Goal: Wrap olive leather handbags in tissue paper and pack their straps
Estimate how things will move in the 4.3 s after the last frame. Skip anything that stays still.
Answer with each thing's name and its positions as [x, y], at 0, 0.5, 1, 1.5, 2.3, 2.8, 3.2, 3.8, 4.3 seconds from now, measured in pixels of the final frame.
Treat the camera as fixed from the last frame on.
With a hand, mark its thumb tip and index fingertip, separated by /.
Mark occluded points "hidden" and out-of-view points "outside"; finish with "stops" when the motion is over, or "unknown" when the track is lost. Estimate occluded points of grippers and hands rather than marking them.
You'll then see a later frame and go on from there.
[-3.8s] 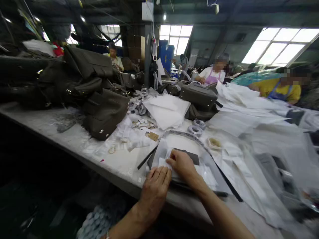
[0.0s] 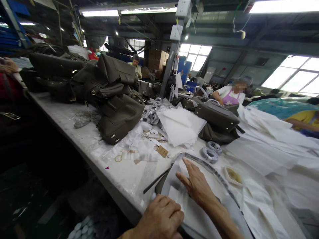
olive handbag wrapped in tissue: [192, 206] [192, 206] [192, 206] [192, 206] [192, 206] [192, 206] [190, 201] [188, 199] [189, 203]
brown hang tag: [162, 151] [164, 152] [163, 139] [172, 140] hidden hidden hidden hidden hidden
left hand: outside/[182, 220] [161, 152]/[164, 150] [164, 138]/[162, 141] [172, 139]/[171, 142] [202, 178]/[199, 180] [177, 152]/[177, 157] [174, 161]/[175, 162] [170, 160]/[171, 161] [171, 153]/[170, 155]

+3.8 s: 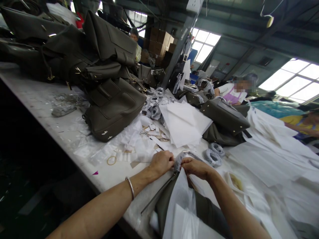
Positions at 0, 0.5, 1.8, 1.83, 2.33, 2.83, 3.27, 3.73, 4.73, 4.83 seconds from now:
left hand: [172, 164]/[174, 165] [175, 156]/[173, 159] [179, 163]/[175, 162] [179, 162]/[175, 162] [182, 162]/[173, 162] unknown
right hand: [180, 171]/[178, 172] [184, 174]/[187, 173] [184, 177]/[182, 165] [184, 177]/[182, 166] [184, 179]/[188, 175] [180, 154]/[179, 159] [172, 162]/[178, 167] [176, 157]/[176, 160] [173, 159]/[173, 162] [173, 162]/[172, 162]

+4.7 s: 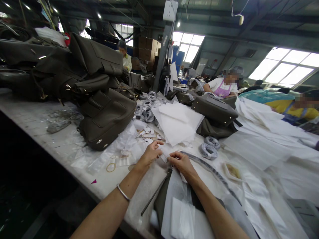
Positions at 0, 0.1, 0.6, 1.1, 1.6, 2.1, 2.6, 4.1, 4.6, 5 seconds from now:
olive handbag wrapped in tissue: [188, 209] [188, 209] [188, 209] [194, 205] [193, 199] [197, 207] [195, 209] [183, 194] hidden hidden
coiled strap in plastic wrap: [208, 151] [208, 151] [208, 151] [208, 151] [210, 145] [194, 177] [187, 168] hidden hidden hidden
left hand: [163, 153]/[163, 145] [161, 149]/[159, 142] [169, 165]/[171, 159] [177, 153]/[177, 149] [179, 155]/[183, 151] [180, 154]/[184, 155] [183, 156]/[187, 157] [190, 160]/[187, 157] [189, 163]/[188, 162] [188, 164]/[188, 162]
right hand: [168, 158]/[169, 160] [169, 161]/[169, 161] [172, 160]/[169, 163] [199, 145]/[194, 143] [210, 150]/[208, 140] [197, 169]/[188, 165] [191, 162]/[189, 154] [157, 146]/[157, 146] [158, 142]/[156, 143] [152, 132]/[153, 134]

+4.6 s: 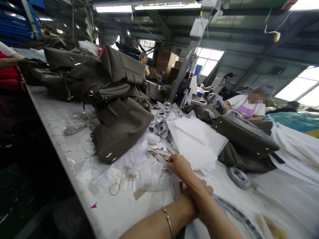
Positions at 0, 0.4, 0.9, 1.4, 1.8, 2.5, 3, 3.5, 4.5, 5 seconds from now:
coiled strap in plastic wrap: hidden hidden [218, 207] [209, 214] [210, 208] [207, 202] [214, 206] [210, 215] [208, 215] [209, 212]
brown and white paper strip: [163, 161] [167, 165] [166, 166] [176, 153] [247, 194] outside [249, 235] [218, 189] [214, 179] [221, 188]
left hand: [208, 201]/[207, 198] [207, 202]/[207, 199] [208, 200]/[208, 198] [210, 197]/[212, 190] [207, 196]/[209, 194] [207, 192]/[211, 189] [214, 197]/[219, 191] [213, 207]/[213, 200] [215, 204]/[217, 202] [210, 197]/[213, 197]
right hand: [171, 164]/[169, 164] [166, 149]/[166, 151] [169, 149]/[167, 146] [190, 157]/[186, 151] [272, 222]/[270, 222] outside [235, 219]/[228, 219] [220, 204]/[222, 207] [212, 189]/[218, 191] [217, 191]/[219, 198]

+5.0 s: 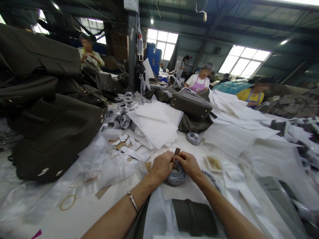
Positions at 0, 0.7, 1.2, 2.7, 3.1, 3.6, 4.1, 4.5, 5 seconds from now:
brown and white paper strip: [177, 153] [172, 151] [173, 149] [174, 148] [176, 152] [176, 153] [178, 159] [183, 155] [182, 163]
left hand: [172, 163]/[174, 162] [172, 163]/[174, 162] [172, 163]/[173, 162] [172, 165]/[173, 158] [172, 164]/[173, 158] [173, 166]/[173, 153] [176, 163]/[177, 161] [179, 166]/[178, 162] [180, 166]/[178, 162]
right hand: [175, 156]/[177, 160] [184, 159]/[182, 155] [196, 186]/[194, 190] [171, 152]/[176, 155] [174, 156]/[177, 159] [174, 159]/[178, 161] [178, 160]/[177, 163] stops

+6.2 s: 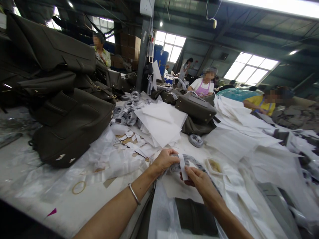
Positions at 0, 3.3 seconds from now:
right hand: [186, 165]/[183, 172] outside

